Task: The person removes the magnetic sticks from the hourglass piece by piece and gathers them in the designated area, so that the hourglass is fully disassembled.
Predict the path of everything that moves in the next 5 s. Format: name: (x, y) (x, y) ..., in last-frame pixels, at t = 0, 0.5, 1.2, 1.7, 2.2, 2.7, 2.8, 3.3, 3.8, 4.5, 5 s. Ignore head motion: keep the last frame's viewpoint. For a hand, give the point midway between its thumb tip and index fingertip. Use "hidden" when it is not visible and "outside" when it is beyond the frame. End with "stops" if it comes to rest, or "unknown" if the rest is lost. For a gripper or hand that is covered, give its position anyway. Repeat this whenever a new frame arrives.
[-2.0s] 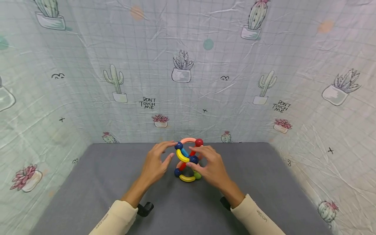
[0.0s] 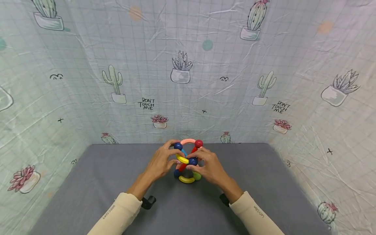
yellow curved magnetic stick: (182, 159) (182, 160) (182, 160) (182, 157) (183, 157) (181, 157) (179, 157) (174, 158) (171, 158) (166, 158) (146, 170)
left hand: (181, 161) (181, 161) (180, 160) (181, 157) (178, 152) (178, 151) (177, 152) (173, 152) (173, 151) (169, 153) (148, 166)

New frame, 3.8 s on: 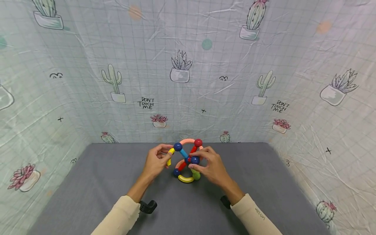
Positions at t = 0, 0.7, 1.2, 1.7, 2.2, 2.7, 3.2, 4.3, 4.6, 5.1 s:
yellow curved magnetic stick: (170, 157) (166, 157) (146, 169) (114, 187) (93, 203) stops
dark blue magnetic ball: (196, 160) (196, 160) (196, 160) (197, 160) (197, 160) (197, 160) (196, 160) (190, 161) stops
left hand: (172, 151) (168, 152) (147, 165) (117, 182) (96, 197) (99, 196) (110, 183) (190, 162) stops

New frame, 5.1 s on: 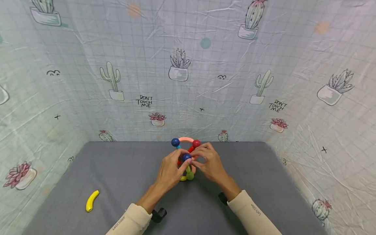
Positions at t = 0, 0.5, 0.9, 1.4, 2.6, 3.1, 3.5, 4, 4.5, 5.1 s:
dark blue magnetic ball: (186, 157) (183, 154) (167, 151) (136, 147) (122, 153) stops
left hand: (190, 158) (185, 153) (168, 150) (137, 147) (121, 154) (134, 146) (166, 142) (179, 140) (182, 143) (185, 138)

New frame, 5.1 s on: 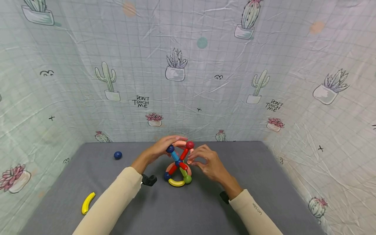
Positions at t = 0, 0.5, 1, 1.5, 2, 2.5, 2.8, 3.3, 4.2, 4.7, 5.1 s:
red straight magnetic stick: (183, 166) (183, 166) (183, 166) (184, 167) (186, 165) (195, 168) (206, 170) (210, 166) (244, 170) (251, 175) (250, 177)
right hand: (189, 163) (189, 163) (188, 167) (179, 168) (180, 167) (189, 170) (199, 170) (206, 171) (242, 173) (250, 177) (250, 180)

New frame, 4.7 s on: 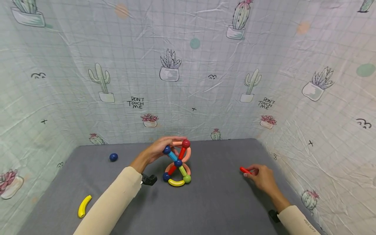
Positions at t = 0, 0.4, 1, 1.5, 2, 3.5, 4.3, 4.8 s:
left hand: (178, 143) (178, 143) (178, 143) (178, 144) (180, 141) (176, 138) (188, 155) (188, 155)
right hand: (245, 173) (245, 177) (226, 164) (197, 149) (186, 143) (183, 141) stops

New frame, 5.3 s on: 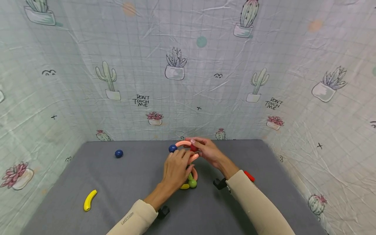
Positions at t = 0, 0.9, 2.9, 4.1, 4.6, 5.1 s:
pink curved magnetic stick: (193, 157) (185, 161) hidden (78, 204) stops
left hand: (192, 159) (185, 164) (84, 191) (177, 149) stops

